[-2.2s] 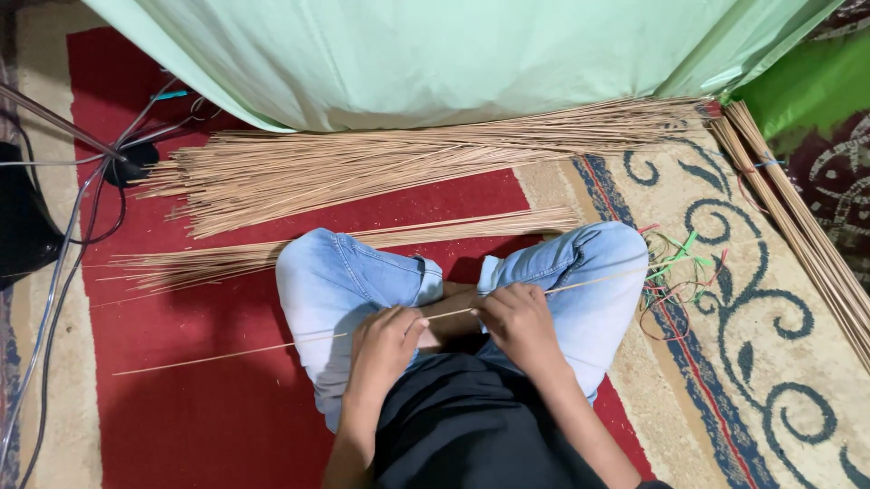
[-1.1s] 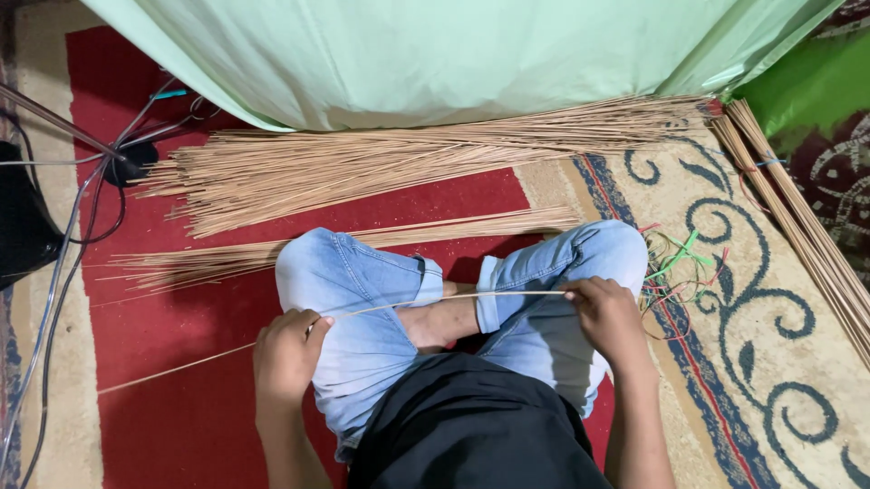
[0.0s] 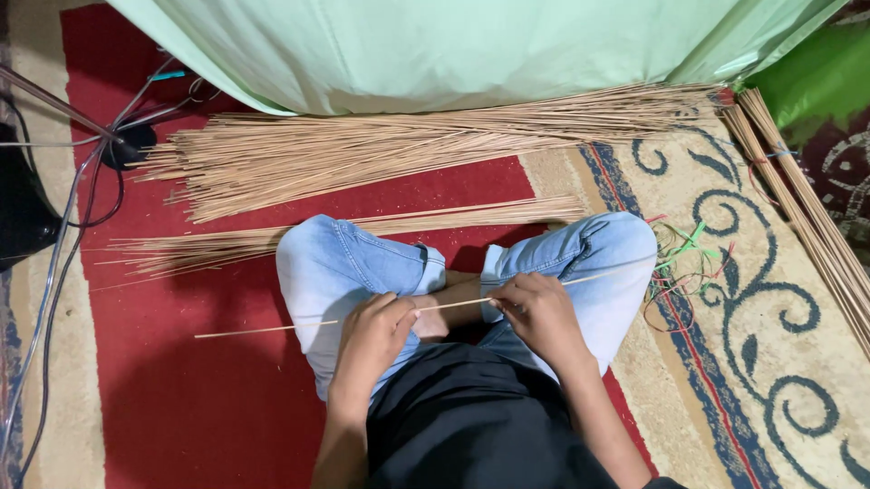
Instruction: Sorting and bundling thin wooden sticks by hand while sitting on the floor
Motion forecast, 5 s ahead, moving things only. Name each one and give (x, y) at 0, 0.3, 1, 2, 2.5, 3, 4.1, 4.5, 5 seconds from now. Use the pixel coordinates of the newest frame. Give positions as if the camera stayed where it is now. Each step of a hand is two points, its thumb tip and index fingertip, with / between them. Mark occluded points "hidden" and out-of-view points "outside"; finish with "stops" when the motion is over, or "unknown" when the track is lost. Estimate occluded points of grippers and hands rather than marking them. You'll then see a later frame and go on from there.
thin wooden stick: (432, 308) (387, 301) (335, 320) (412, 296) (369, 299) (380, 310) (503, 279) (383, 291) (346, 309)
left hand: (418, 313)/(413, 318) (375, 309)/(366, 310) (407, 312)/(399, 307) (362, 309)/(344, 320) (358, 306)/(347, 315) (401, 311)/(375, 323) (377, 304)/(362, 315) (364, 298)/(352, 306) (396, 302)/(386, 309)
right hand: (491, 303)/(490, 300) (529, 286)/(529, 285) (495, 301)/(497, 296) (538, 302)/(523, 293) (539, 284)/(530, 280) (508, 293)/(507, 290) (542, 279)/(543, 277) (537, 276)/(537, 276) (515, 284)/(509, 281)

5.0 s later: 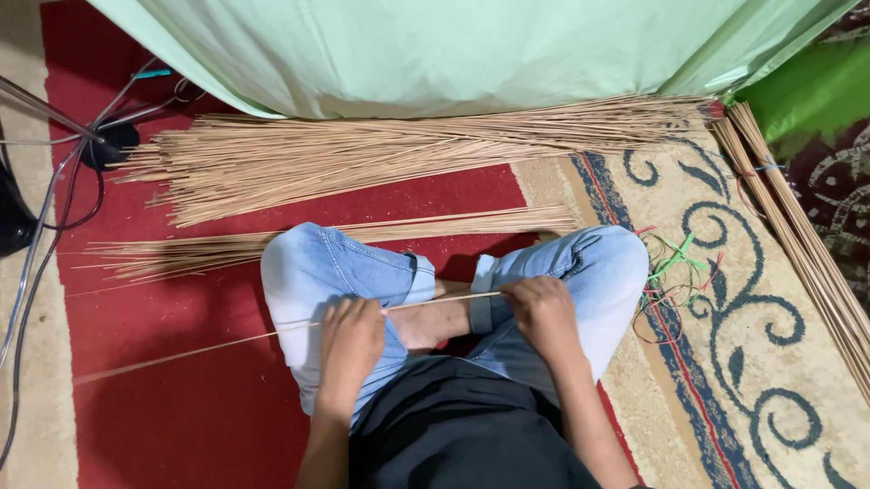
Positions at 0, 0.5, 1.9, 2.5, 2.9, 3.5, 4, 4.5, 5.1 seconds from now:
thin wooden stick: (333, 321) (378, 319) (329, 321) (375, 303) (362, 262) hidden hidden hidden hidden
left hand: (385, 314)/(375, 321) (416, 318)/(399, 324) (369, 319)/(353, 323) (392, 302)/(381, 314) (374, 261)/(367, 271) (391, 216)/(382, 220) (391, 227)/(386, 218) (397, 236)/(398, 218) (385, 201)/(369, 182)
right hand: (506, 296)/(500, 293) (508, 302)/(504, 299) (511, 297)/(509, 296) (482, 285)/(486, 285) (476, 251)/(474, 251) (509, 222)/(508, 219) (506, 217)/(504, 203) (498, 230)/(495, 208) (494, 233)/(496, 206)

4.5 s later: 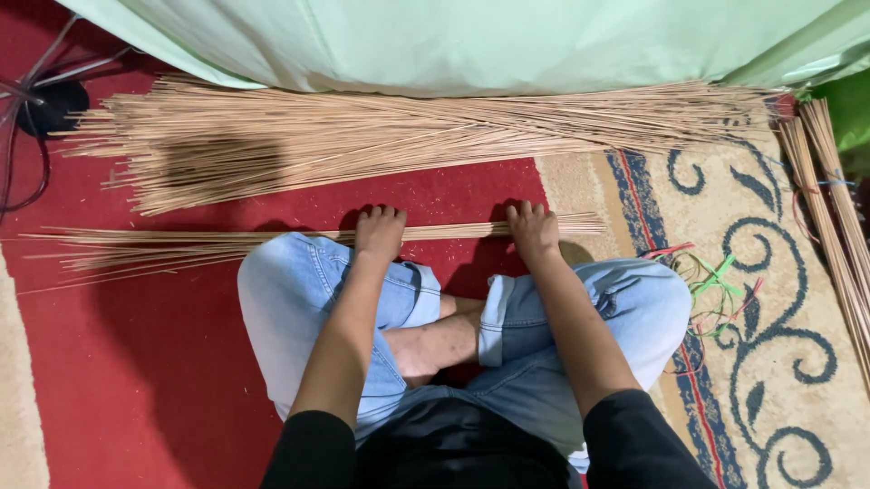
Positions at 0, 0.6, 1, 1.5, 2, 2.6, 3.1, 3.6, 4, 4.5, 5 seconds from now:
thin wooden stick: hidden (407, 170) (416, 174) (437, 201) (508, 200) (618, 247) (658, 251) (689, 286) (694, 243) (629, 190) (325, 285)
left hand: (397, 238)/(400, 217) (385, 202)/(367, 177) (389, 215)/(368, 185) (377, 199)/(378, 196) (398, 206)/(391, 199) (367, 260)/(354, 239) (374, 266)/(371, 264) (403, 281)/(397, 282) (397, 272)/(395, 273) (403, 277)/(392, 272) (382, 272)/(377, 260)
right hand: (515, 243)/(514, 217) (510, 245)/(515, 214) (502, 228)/(515, 203) (503, 223)/(514, 199) (511, 211)/(523, 198) (556, 246)/(552, 216) (618, 275)/(643, 288) (521, 292)/(515, 291) (532, 263)/(517, 249) (537, 230)/(518, 218) (492, 267)/(497, 265)

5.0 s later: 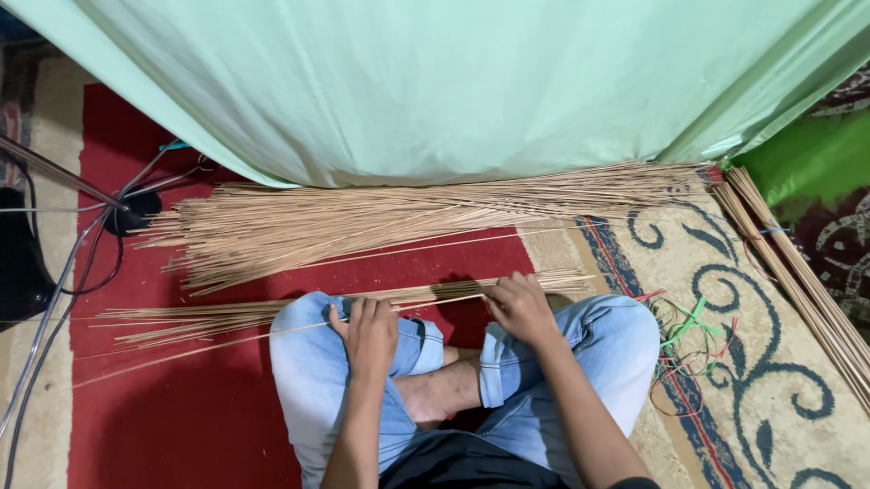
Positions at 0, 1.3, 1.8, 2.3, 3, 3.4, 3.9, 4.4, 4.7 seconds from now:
thin wooden stick: (347, 321) (519, 356) (385, 361) (412, 363) (535, 368) (503, 376) (386, 369) (361, 397) (394, 395)
left hand: (393, 310)/(388, 300) (410, 374)/(408, 379) (372, 373)/(374, 367) (360, 377)/(350, 382) (412, 390)/(408, 393) (394, 390)/(397, 388) (331, 383)/(328, 384) (428, 392)/(413, 395) (430, 397)/(415, 397)
right hand: (482, 299)/(487, 297) (486, 365)/(487, 364) (521, 351)/(525, 350) (544, 356)/(544, 352) (495, 378)/(497, 377) (508, 381)/(510, 377) (550, 364)/(546, 360) (537, 383)/(535, 377) (514, 397)/(512, 388)

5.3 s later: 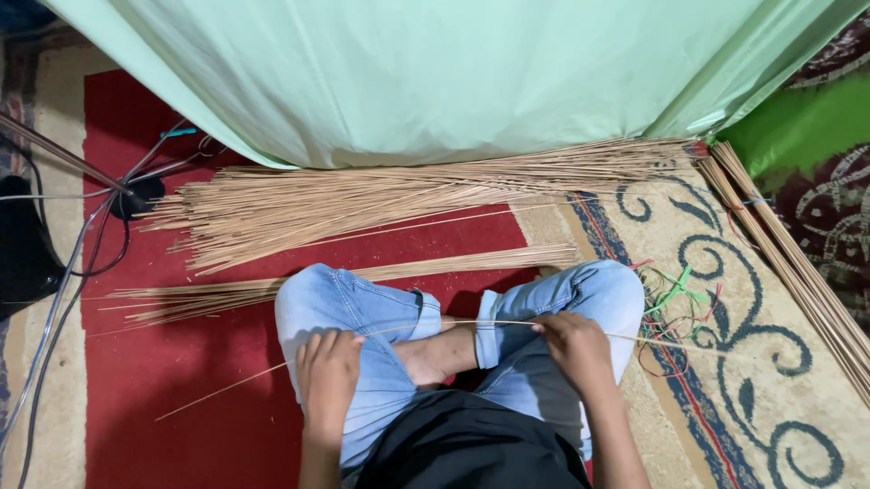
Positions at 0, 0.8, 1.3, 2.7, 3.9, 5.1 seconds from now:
thin wooden stick: (455, 321) (374, 344) (396, 328) hidden hidden hidden
small bundle of thin wooden sticks: (343, 277) (343, 277) (343, 277) (340, 274) (343, 280) (312, 266)
left hand: (370, 340)/(363, 344) (397, 344)/(386, 342) (347, 338)/(337, 350) (390, 264)/(384, 267) (396, 267)/(399, 274) (353, 261)/(345, 264)
right hand: (530, 330)/(528, 323) (515, 334)/(518, 329) (543, 322)/(555, 317) (512, 251)/(511, 249) (503, 264)/(502, 266) (566, 197)/(550, 202)

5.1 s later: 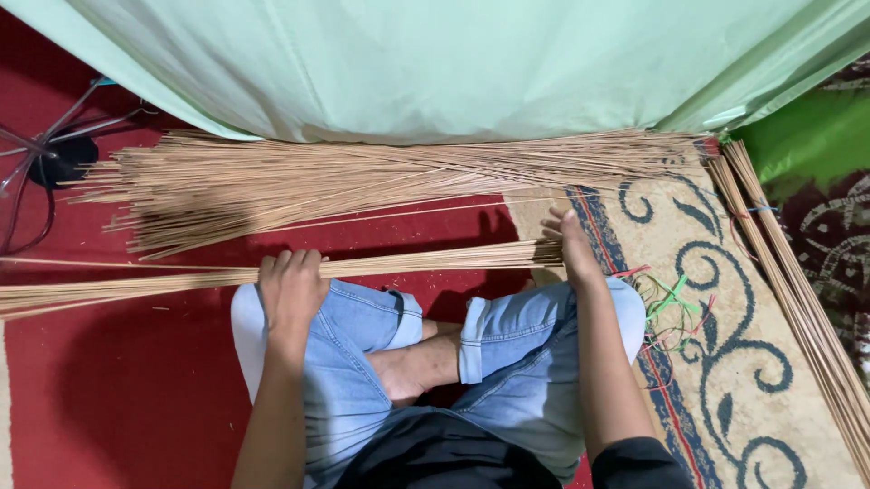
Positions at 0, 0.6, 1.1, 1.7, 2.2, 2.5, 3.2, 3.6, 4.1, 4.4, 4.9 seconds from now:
small bundle of thin wooden sticks: (272, 274) (280, 271) (293, 273) (288, 273) (300, 284) (304, 290) (319, 292) (315, 294) (301, 296) (297, 291) (304, 289)
left hand: (322, 265)/(312, 270) (331, 256)/(320, 266) (351, 262)/(338, 272) (349, 258)/(339, 266) (378, 277)/(370, 270) (391, 302)/(376, 267) (378, 276)/(361, 287) (365, 275)/(351, 287) (365, 270)/(354, 284) (358, 267)/(348, 282) (356, 261)/(346, 281)
right hand: (573, 211)/(551, 209) (592, 209)/(559, 206) (607, 204)/(566, 192) (616, 218)/(588, 212) (608, 212)/(592, 211) (612, 206)/(598, 215) (637, 209)/(600, 195) (622, 209)/(567, 199) (593, 210)/(536, 221) (571, 210)/(535, 216) (573, 229)/(567, 215)

